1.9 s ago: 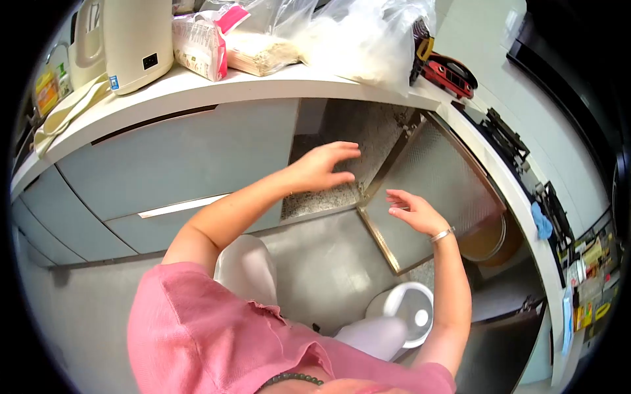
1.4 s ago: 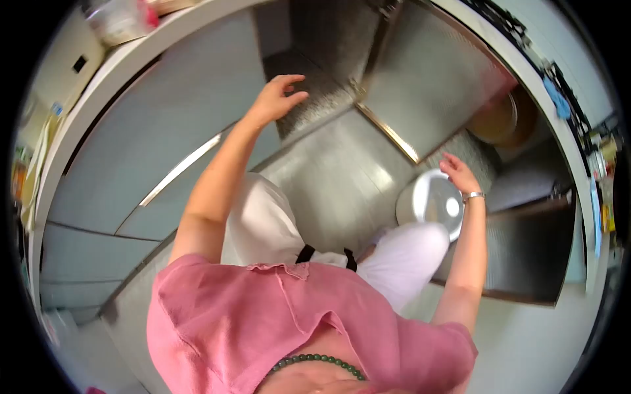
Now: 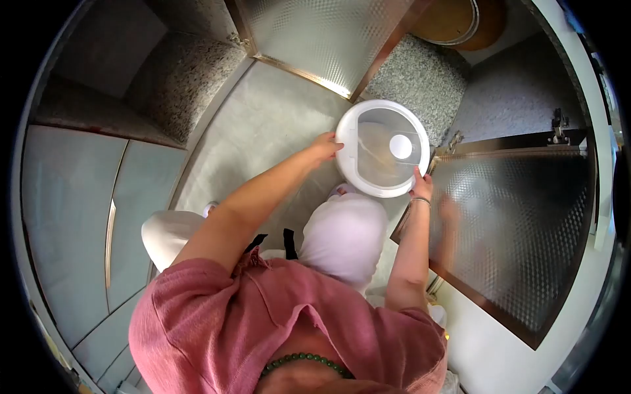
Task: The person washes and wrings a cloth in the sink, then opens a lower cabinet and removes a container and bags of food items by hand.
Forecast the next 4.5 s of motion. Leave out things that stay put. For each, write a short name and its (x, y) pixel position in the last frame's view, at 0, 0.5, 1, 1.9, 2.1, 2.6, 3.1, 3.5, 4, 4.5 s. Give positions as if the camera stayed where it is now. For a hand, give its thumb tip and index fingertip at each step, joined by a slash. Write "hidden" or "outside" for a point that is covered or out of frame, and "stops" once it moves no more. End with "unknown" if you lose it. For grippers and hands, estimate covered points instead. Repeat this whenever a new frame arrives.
round clear rice container with white-rimmed lid: (383, 149) (298, 144) (273, 155) (277, 157) (276, 157) (261, 165) (244, 172) (220, 178) (160, 116) (173, 82)
left hand: (345, 145)/(340, 137) (265, 173)/(259, 170) (260, 198)/(265, 193) (262, 191)/(259, 185) (259, 192)/(260, 186) (223, 182)/(217, 179) (231, 200)/(230, 202) (192, 157)/(193, 154) (152, 109)/(148, 102) (166, 95)/(162, 92)
right hand: (415, 166)/(416, 170) (341, 143)/(344, 134) (279, 189)/(281, 169) (311, 131)/(327, 116) (305, 131)/(328, 117) (303, 145)/(321, 144) (285, 142)/(304, 133) (270, 124)/(287, 129) (228, 65)/(248, 75) (226, 60)/(242, 62)

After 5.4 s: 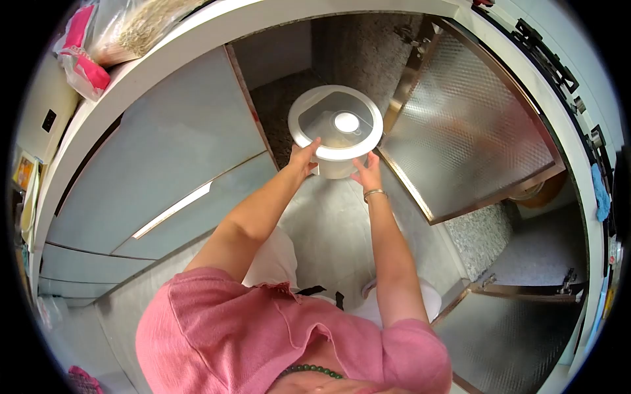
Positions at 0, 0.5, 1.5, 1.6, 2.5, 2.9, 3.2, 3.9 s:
round clear rice container with white-rimmed lid: (335, 127) (333, 124) (332, 120) (332, 120) (324, 113) (324, 102) (316, 89) (298, 68)
left hand: (320, 139)/(308, 142) (323, 135)/(302, 141) (335, 138)/(331, 152) (334, 139)/(334, 151) (328, 126)/(325, 136) (324, 111)/(324, 124) (318, 96)/(308, 118) (305, 74)/(299, 84)
right hand: (354, 160)/(365, 152) (349, 162)/(361, 152) (341, 156)/(361, 148) (342, 157)/(358, 148) (332, 176)/(336, 168) (370, 174)/(369, 166) (401, 214)/(396, 204) (385, 224)/(381, 215)

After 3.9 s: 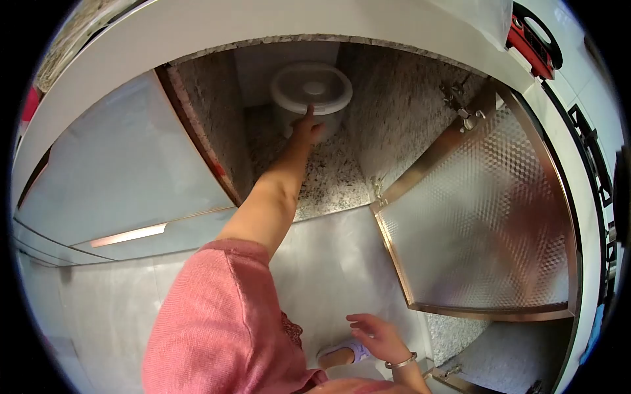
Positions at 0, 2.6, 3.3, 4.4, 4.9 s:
white plastic bag of flour: hidden hidden (339, 284) (331, 162) (331, 164)

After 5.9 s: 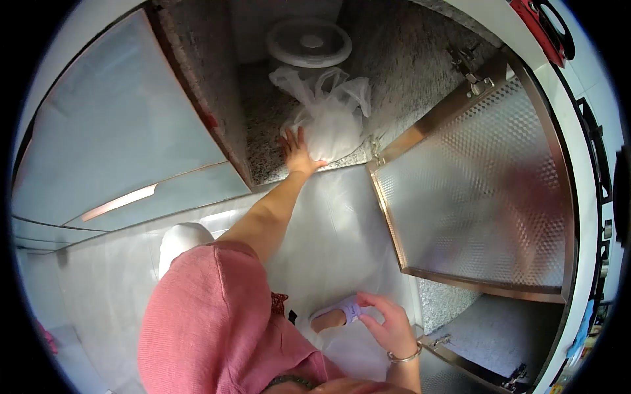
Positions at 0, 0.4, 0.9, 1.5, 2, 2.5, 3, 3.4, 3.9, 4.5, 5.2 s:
left hand: (325, 163)/(301, 127) (325, 143)/(302, 115) (319, 132)/(294, 106) (355, 116)/(359, 94) (376, 123)/(377, 117) (318, 274)/(334, 260) (130, 270)/(105, 238) unknown
right hand: (361, 316)/(363, 297) (361, 312)/(362, 291) (357, 321)/(359, 300) (360, 319)/(358, 296) (355, 322)/(350, 299) (353, 318)/(351, 298) (342, 309)/(342, 289) (340, 319)/(343, 297) (120, 298)/outside unknown

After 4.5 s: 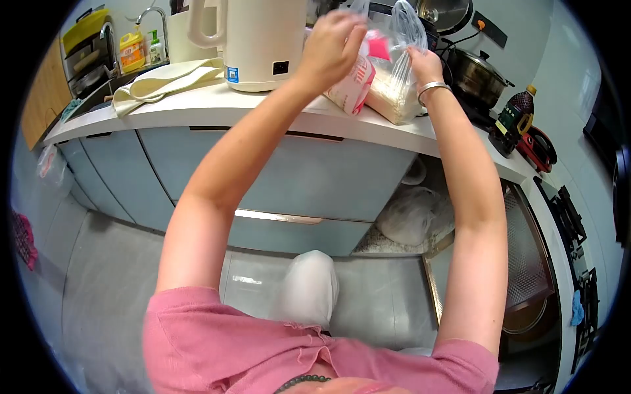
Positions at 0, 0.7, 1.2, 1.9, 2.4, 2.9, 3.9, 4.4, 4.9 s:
clear bag of dried noodles: (392, 87) hidden hidden (451, 260) (375, 236) (373, 231) (367, 219) (361, 208) (359, 199)

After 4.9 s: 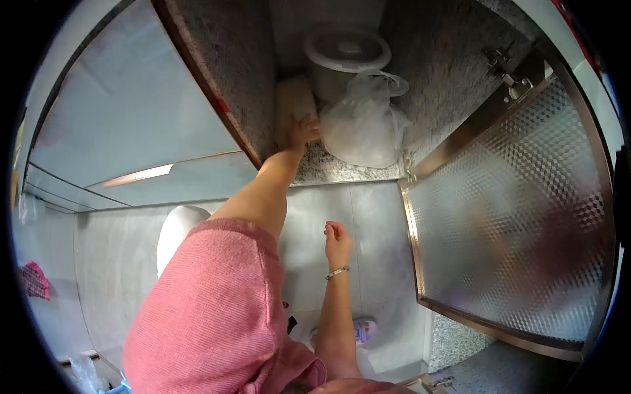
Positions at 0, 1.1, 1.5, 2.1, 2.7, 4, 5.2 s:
clear bag of dried noodles: (295, 106) (292, 85) hidden hidden hidden hidden (283, 91)
pink and white noodle packet: hidden hidden hidden hidden hidden (306, 169) (303, 83)
left hand: (297, 125)/(310, 120) (307, 127)/(300, 112) (277, 223)/(279, 220) unknown
right hand: (329, 226)/(328, 224) (319, 233)/(319, 231) (303, 229)/(308, 220) (295, 314)/(302, 296) (295, 315)/(297, 296) (311, 343)/(314, 323) unknown

